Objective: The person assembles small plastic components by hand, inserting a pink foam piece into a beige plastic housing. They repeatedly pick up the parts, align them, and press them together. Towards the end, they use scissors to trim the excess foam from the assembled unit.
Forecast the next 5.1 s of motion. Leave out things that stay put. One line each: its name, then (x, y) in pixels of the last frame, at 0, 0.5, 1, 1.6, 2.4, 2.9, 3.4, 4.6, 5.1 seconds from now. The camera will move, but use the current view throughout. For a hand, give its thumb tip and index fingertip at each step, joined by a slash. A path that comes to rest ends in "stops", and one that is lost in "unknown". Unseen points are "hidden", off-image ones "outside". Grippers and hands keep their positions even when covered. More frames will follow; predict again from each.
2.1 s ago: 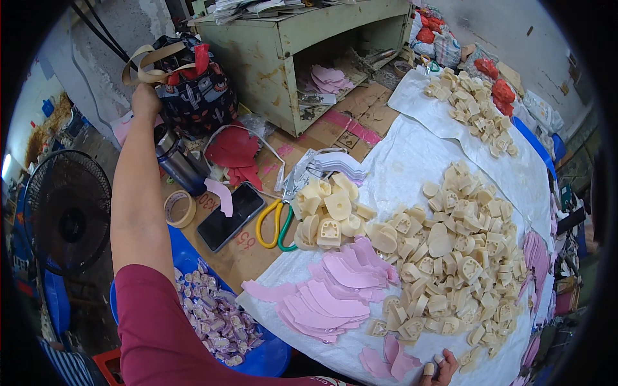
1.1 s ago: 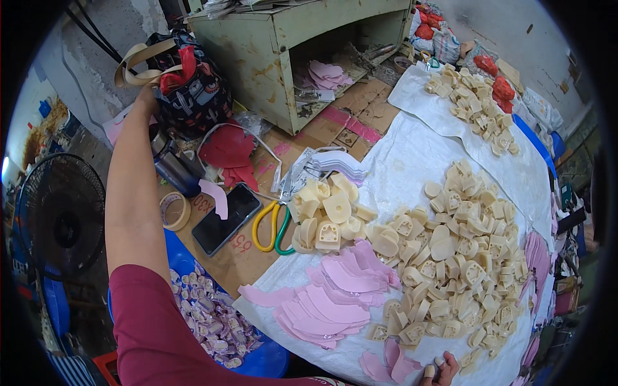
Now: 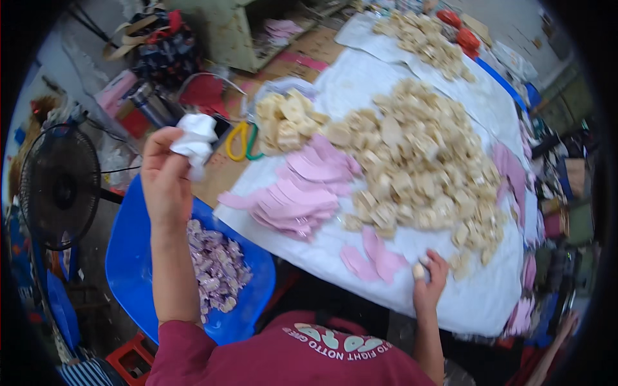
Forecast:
crumpled white tissue: (195, 141) hidden hidden hidden hidden hidden hidden (506, 372) hidden
left hand: (183, 152)/(178, 130) (442, 378)/(464, 365) outside outside/(453, 385) outside/(460, 380) (479, 362)/(481, 350) (479, 347)/(480, 338) (480, 339)/(485, 328) outside

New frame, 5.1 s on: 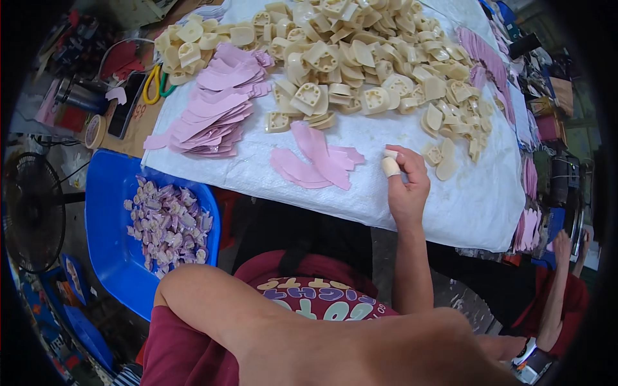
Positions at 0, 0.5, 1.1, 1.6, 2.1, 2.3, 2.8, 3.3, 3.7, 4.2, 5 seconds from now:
crumpled white tissue: hidden hidden hidden hidden hidden hidden hidden hidden (301, 179) (222, 131) hidden
left hand: outside outside outside outside/(512, 367) unknown

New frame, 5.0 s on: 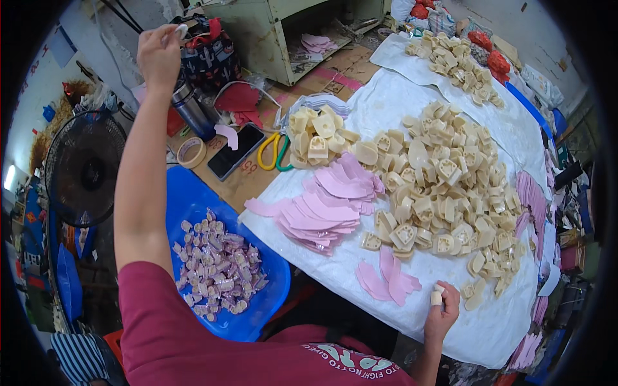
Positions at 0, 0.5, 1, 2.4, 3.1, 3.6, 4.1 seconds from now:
curved pink strip with glitter side: (392, 275) (392, 275) (392, 275) (394, 277) (392, 279) (393, 286) (399, 303)
beige plastic heel-shaped housing: (473, 301) (473, 301) (473, 301) (473, 301) (448, 312) (448, 322) (404, 326)
left hand: (173, 31)/(174, 26) (189, 33)/(185, 31) (262, 96)/(254, 60) (388, 272)/(393, 265) (386, 271)/(396, 264) (386, 282)/(395, 276) (396, 300)/(408, 294)
right hand: (436, 297)/(438, 291) (435, 302)/(437, 294) (427, 306)/(437, 298) (472, 307)/(486, 302) (456, 316)/(457, 304) (442, 325)/(449, 312) (406, 330)/(418, 331)

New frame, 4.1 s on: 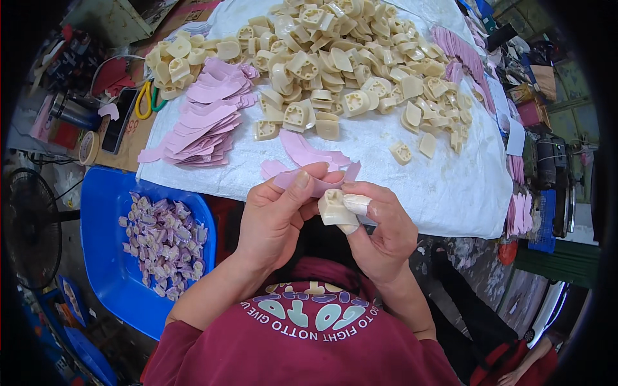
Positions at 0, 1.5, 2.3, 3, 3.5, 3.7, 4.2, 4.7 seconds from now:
curved pink strip with glitter side: (317, 180) (316, 212) (319, 221) (344, 208) (338, 200) (340, 206) (336, 198) (332, 175)
beige plastic heel-shaped housing: (334, 207) (334, 207) (332, 204) (333, 222) (333, 191) (333, 196) (334, 196) (344, 177)
left hand: (303, 174)/(324, 165) (320, 209)/(321, 208) (324, 203)/(327, 199) (315, 233)/(324, 227) (322, 209)/(330, 201) (323, 204)/(330, 196) (333, 199)/(329, 194) (324, 183)/(327, 162)
right hand: (346, 213)/(358, 206) (345, 217)/(347, 208) (328, 213)/(337, 207) (366, 218)/(353, 198) (345, 212)/(340, 191) (349, 212)/(343, 198) (344, 204)/(345, 195) (357, 188)/(369, 183)

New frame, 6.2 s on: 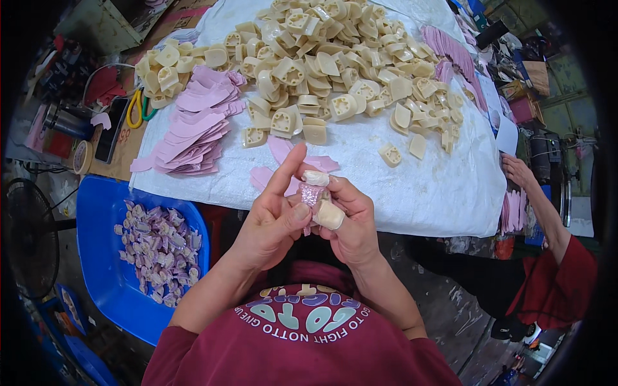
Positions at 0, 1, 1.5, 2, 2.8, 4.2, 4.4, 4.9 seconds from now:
curved pink strip with glitter side: (311, 195) (320, 213) (321, 205) (316, 198) (234, 217) hidden hidden hidden
beige plastic heel-shaped housing: (317, 197) (320, 210) (320, 204) (316, 197) (234, 214) hidden hidden hidden
curved pink strip with glitter side: (293, 154) (293, 154) (293, 154) (293, 154) (293, 154) (333, 146) (372, 146) (275, 158)
beige plastic heel-shaped housing: (390, 154) (390, 154) (390, 154) (390, 154) (390, 154) (390, 154) (377, 160) (332, 178)
left hand: (310, 206)/(297, 148) (304, 225)/(323, 184) (325, 217)/(316, 190) (324, 208)/(314, 177) (245, 222)/(225, 201) (295, 195)/(297, 178) (292, 193)/(288, 172) (265, 151)/(276, 151)
right hand: (319, 206)/(309, 171) (345, 201)/(333, 195) (339, 190)/(327, 180) (341, 183)/(325, 173) (250, 251)/(241, 204) (358, 155)/(352, 153) (376, 162)/(378, 154) (354, 170)/(364, 148)

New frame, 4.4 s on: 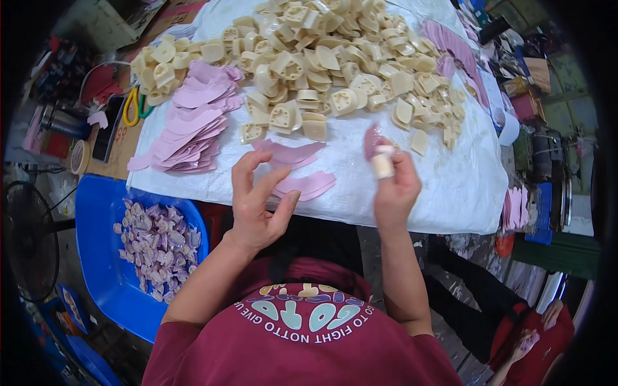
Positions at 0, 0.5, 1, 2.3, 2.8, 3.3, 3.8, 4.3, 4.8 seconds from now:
curved pink strip with glitter side: (373, 143) (272, 157) (288, 154) (299, 175) (304, 196) (299, 202) (295, 207) (343, 187) (336, 189)
beige plastic heel-shaped housing: (377, 157) (332, 176) (268, 203) (315, 181) (320, 195) (330, 189) (324, 194) (323, 202) (325, 189)
left hand: (291, 191)/(287, 169) (263, 149)/(275, 149) (260, 144)/(282, 130) (285, 175)/(298, 170) (306, 194)/(312, 187) (294, 183)/(310, 175) (301, 179)/(303, 175) (308, 216)/(308, 210) (314, 207)/(320, 194)
right hand: (377, 158)/(378, 151) (354, 166)/(365, 144) (274, 219)/(276, 195) (334, 194)/(337, 184) (339, 204)/(338, 193) (311, 202)/(317, 190) (305, 197)/(324, 194) (347, 200)/(339, 165) (347, 192)/(337, 178)

